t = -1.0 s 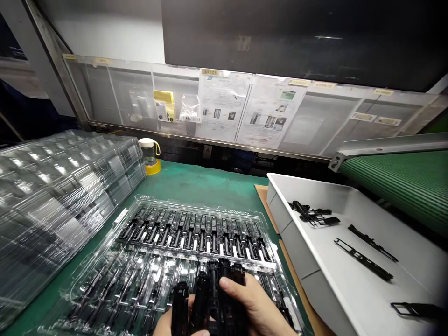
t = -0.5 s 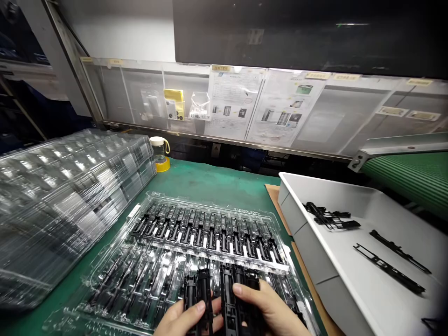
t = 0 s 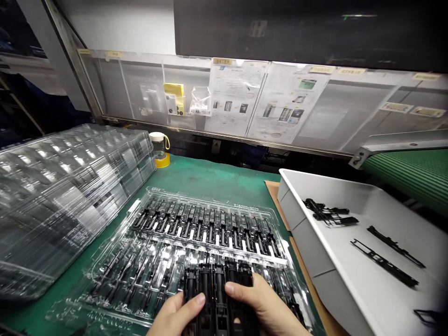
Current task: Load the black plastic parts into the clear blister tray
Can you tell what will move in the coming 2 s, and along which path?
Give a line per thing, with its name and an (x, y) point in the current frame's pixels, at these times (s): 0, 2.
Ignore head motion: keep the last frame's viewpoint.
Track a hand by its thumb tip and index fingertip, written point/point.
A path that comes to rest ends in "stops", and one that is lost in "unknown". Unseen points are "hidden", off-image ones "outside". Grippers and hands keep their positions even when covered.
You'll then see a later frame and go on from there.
left hand: (204, 289)/(209, 288) (126, 276)/(135, 271)
right hand: (228, 287)/(217, 275) (209, 297)/(201, 287)

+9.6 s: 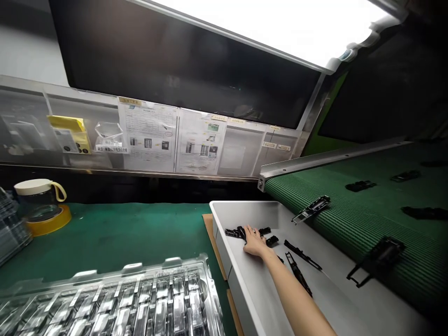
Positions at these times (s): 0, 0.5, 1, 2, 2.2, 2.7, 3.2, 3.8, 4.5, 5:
bunch of black plastic parts: (239, 233) (245, 253) (197, 315) outside outside outside outside outside outside (187, 312)
right hand: (245, 241)/(244, 230) (248, 257)/(248, 256) outside outside outside outside outside outside (202, 284)/(184, 279) (211, 259)/(199, 264)

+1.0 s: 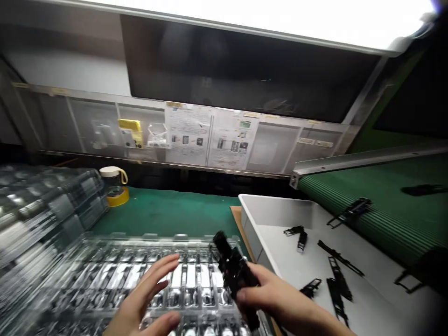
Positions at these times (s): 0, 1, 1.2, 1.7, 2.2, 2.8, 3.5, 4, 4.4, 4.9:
bunch of black plastic parts: (236, 275) (163, 324) (172, 324) (168, 319) (182, 319) outside (182, 291) (224, 277) (225, 282) (221, 280)
left hand: (178, 297)/(177, 255) (174, 323)/outside (176, 327)/(183, 314) (171, 304)/(174, 300) (183, 332)/(190, 318) outside (182, 290)/(194, 280) (225, 291)/(236, 285) (225, 311)/(232, 276) (221, 299)/(225, 272)
right hand: (244, 296)/(240, 284) outside (206, 284)/(200, 274) (193, 291)/(187, 298) (186, 334)/(188, 332) outside (248, 245)/(233, 241) (251, 233)/(240, 236) (249, 233)/(238, 238) (284, 235)/(279, 238)

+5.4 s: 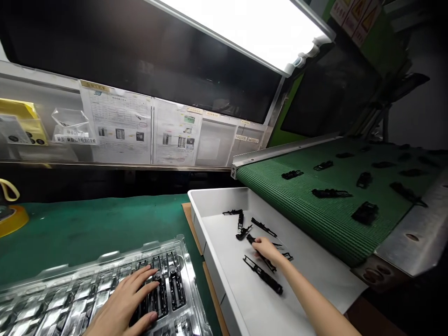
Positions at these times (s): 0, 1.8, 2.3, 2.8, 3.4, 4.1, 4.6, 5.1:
bunch of black plastic parts: (262, 255) (261, 268) (250, 239) outside outside outside outside outside
right hand: (254, 239)/(254, 242) (264, 265)/(266, 263) (245, 247)/(245, 231) outside outside outside outside outside

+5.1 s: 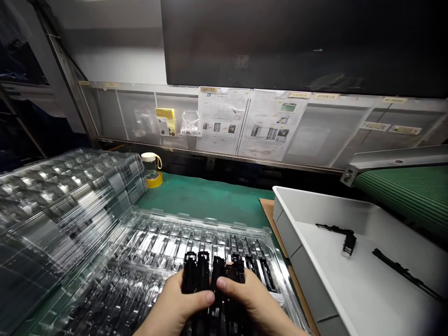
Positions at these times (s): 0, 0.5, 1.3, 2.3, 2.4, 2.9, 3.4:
bunch of black plastic parts: (213, 289) (210, 294) (211, 302) (210, 295) (215, 293) (216, 306) (216, 271)
left hand: (216, 296)/(211, 273) (198, 276)/(202, 270) (205, 285)/(207, 277) (210, 301)/(212, 286) (210, 303)/(215, 290) (208, 305)/(213, 307) (157, 264)/(164, 264)
right hand: (219, 283)/(211, 268) (235, 255)/(224, 263) (229, 268)/(226, 275) (220, 294)/(216, 281) (219, 299)/(217, 289) (216, 318)/(212, 318) (211, 279)/(210, 279)

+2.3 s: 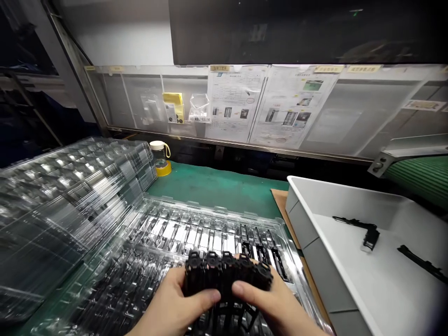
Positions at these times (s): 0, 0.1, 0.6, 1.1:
bunch of black plastic parts: (224, 282) (229, 281) (230, 294) (228, 259)
left hand: (224, 288)/(225, 274) (224, 290)/(228, 278) (222, 292)/(227, 295) (169, 249)/(176, 249)
right hand: (234, 283)/(229, 269) (234, 288)/(231, 277) (231, 305)/(226, 304) (224, 266)/(222, 266)

